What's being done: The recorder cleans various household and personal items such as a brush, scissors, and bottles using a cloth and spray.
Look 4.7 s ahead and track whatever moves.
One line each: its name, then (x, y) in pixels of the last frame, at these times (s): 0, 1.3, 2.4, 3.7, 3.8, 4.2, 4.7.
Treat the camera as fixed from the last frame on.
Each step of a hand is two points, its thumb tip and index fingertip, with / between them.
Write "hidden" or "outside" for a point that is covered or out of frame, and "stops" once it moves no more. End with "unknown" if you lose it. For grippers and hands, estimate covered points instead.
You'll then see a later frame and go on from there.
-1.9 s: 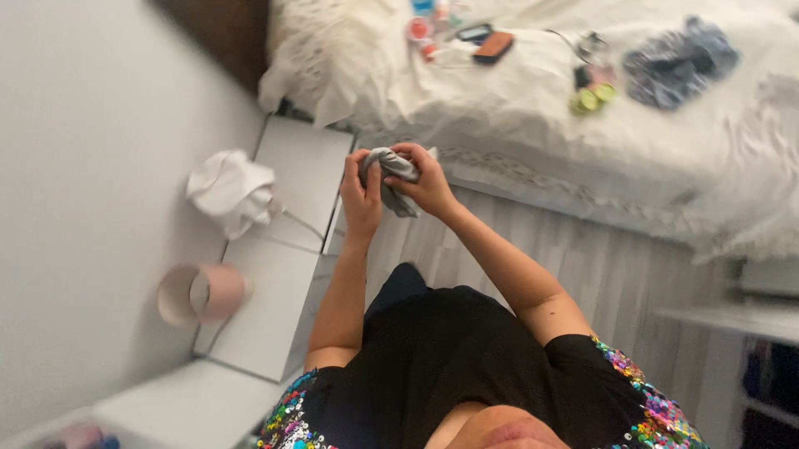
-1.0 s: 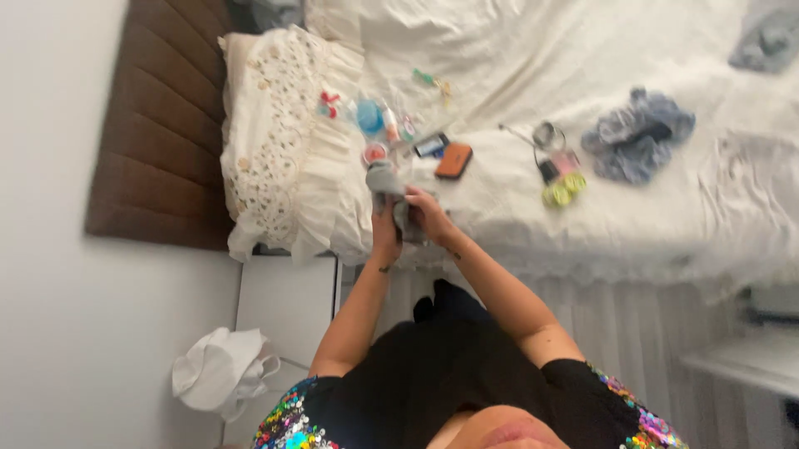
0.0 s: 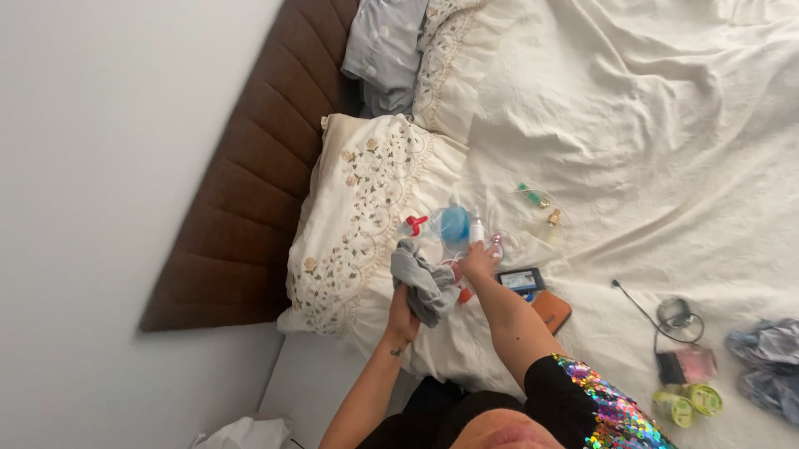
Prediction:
grey cleaning cloth: (422, 282) (509, 286) (505, 344) (478, 293) (468, 286) (462, 294) (386, 290)
white spray bottle with clear cap and orange base: (477, 233) (490, 310) (539, 313) (542, 355) (531, 356) (517, 343) (452, 386)
small perfume bottle with shiny pink cap: (497, 246) hidden hidden (510, 299) (502, 297) (495, 280) (424, 321)
left hand: (404, 276)/(418, 266) (489, 272)/(492, 256) (519, 336)/(514, 287) (500, 319)/(492, 289) (455, 289)/(475, 268) (487, 330)/(475, 281) (402, 307)/(387, 275)
right hand: (458, 258)/(474, 242) (460, 310)/(474, 285) (525, 367)/(528, 307) (495, 403)/(504, 348) (483, 397)/(495, 343) (474, 386)/(489, 328) (421, 416)/(424, 382)

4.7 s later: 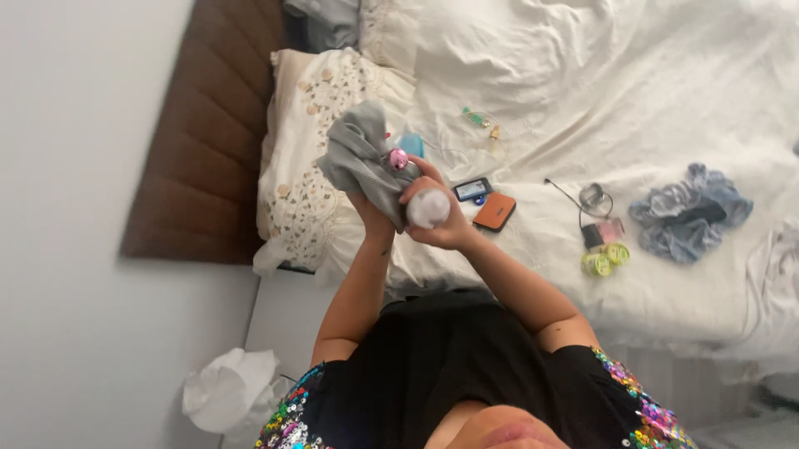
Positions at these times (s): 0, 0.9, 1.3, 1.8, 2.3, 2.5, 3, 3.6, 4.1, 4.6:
grey cleaning cloth: (362, 160) (304, 433) outside outside outside outside outside outside outside outside
white spray bottle with clear cap and orange base: (428, 208) (370, 416) outside outside outside outside outside outside outside outside
small perfume bottle with shiny pink cap: (399, 163) (318, 412) outside outside outside outside outside hidden hidden outside
left hand: (378, 169)/(361, 149) (323, 402)/(283, 429) outside outside outside outside outside outside outside outside
right hand: (408, 228)/(407, 202) (383, 441)/(338, 431) outside outside outside outside outside outside outside outside

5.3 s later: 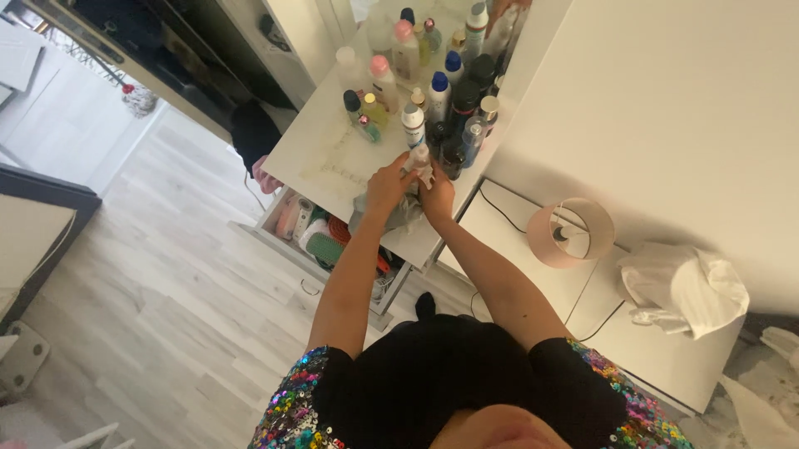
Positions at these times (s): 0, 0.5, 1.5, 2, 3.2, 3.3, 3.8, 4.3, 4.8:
grey cleaning cloth: (397, 212) (403, 214) (475, 281) outside outside outside outside outside outside
left hand: (419, 173)/(409, 152) (422, 174)/(398, 144) (496, 249)/(489, 232) outside outside outside outside outside outside
right hand: (417, 179)/(432, 155) (430, 179)/(431, 160) (504, 250)/(506, 229) outside outside outside outside outside outside

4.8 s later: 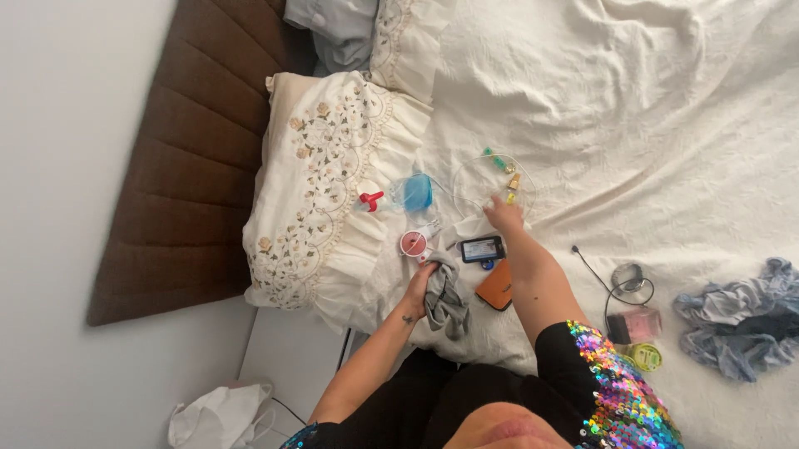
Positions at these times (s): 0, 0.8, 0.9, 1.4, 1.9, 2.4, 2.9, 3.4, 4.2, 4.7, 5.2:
grey cleaning cloth: (444, 297) (512, 261) (526, 292) (517, 421) outside outside outside outside outside outside outside
yellow oil bottle with gold cap: (512, 192) hidden hidden hidden (431, 356) outside outside outside outside outside outside
left hand: (436, 262)/(449, 265) (512, 252)/(514, 215) (513, 258)/(523, 236) (507, 316)/(493, 273) (349, 389)/(378, 356) outside outside outside outside outside outside
right hand: (481, 207)/(492, 193) (471, 261)/(482, 244) (475, 276)/(496, 246) (514, 286)/(498, 264) (433, 377)/(425, 341) outside outside outside outside outside outside

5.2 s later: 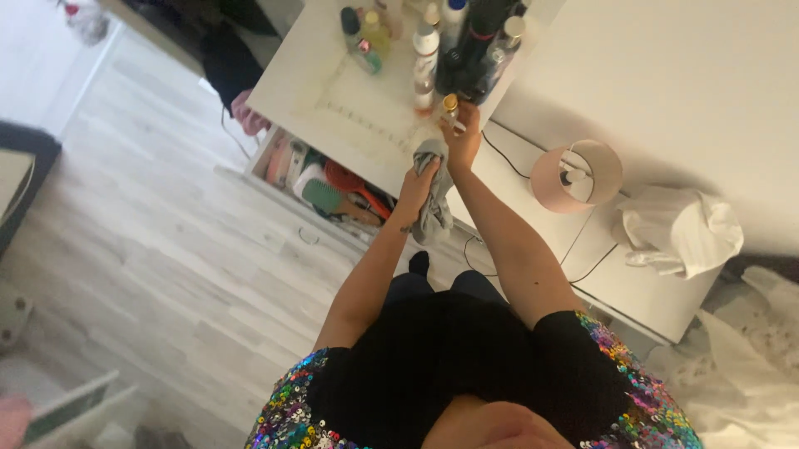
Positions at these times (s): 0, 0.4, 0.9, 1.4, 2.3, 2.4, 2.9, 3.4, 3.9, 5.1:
grey cleaning cloth: (432, 190) (460, 206) (613, 397) outside outside outside outside outside stops
yellow oil bottle with gold cap: (451, 112) (436, 135) (436, 135) hidden hidden hidden hidden hidden hidden hidden
left hand: (436, 158)/(440, 169) (470, 171)/(472, 181) (640, 377)/(631, 377) outside outside outside outside outside outside outside
right hand: (441, 118)/(459, 100) (491, 158)/(495, 147) (661, 395)/(653, 382) outside outside outside outside outside outside outside

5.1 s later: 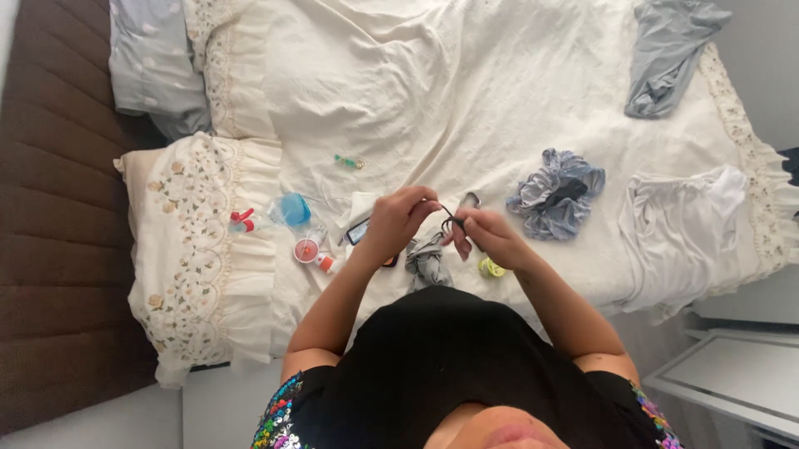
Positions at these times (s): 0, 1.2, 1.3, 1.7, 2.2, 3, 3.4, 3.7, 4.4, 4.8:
thin black cable: (452, 221) (448, 205) (438, 208) (435, 207) (433, 202) (437, 204) (433, 221) (406, 227) (345, 298) outside
left hand: (437, 201)/(434, 198) (446, 233)/(448, 216) (443, 216)/(443, 205) (438, 199)/(428, 179) (427, 193)/(427, 180) (436, 209)/(431, 180) (434, 212)/(433, 198) (396, 211)/(401, 207) (333, 298)/(333, 286) outside
right hand: (461, 220)/(450, 234) (460, 200)/(451, 199) (450, 205)/(451, 213) (451, 197)/(445, 216) (436, 200)/(443, 192) (445, 191)/(434, 187) (435, 208)/(424, 209) (415, 226)/(418, 232) (352, 298)/(343, 297) outside

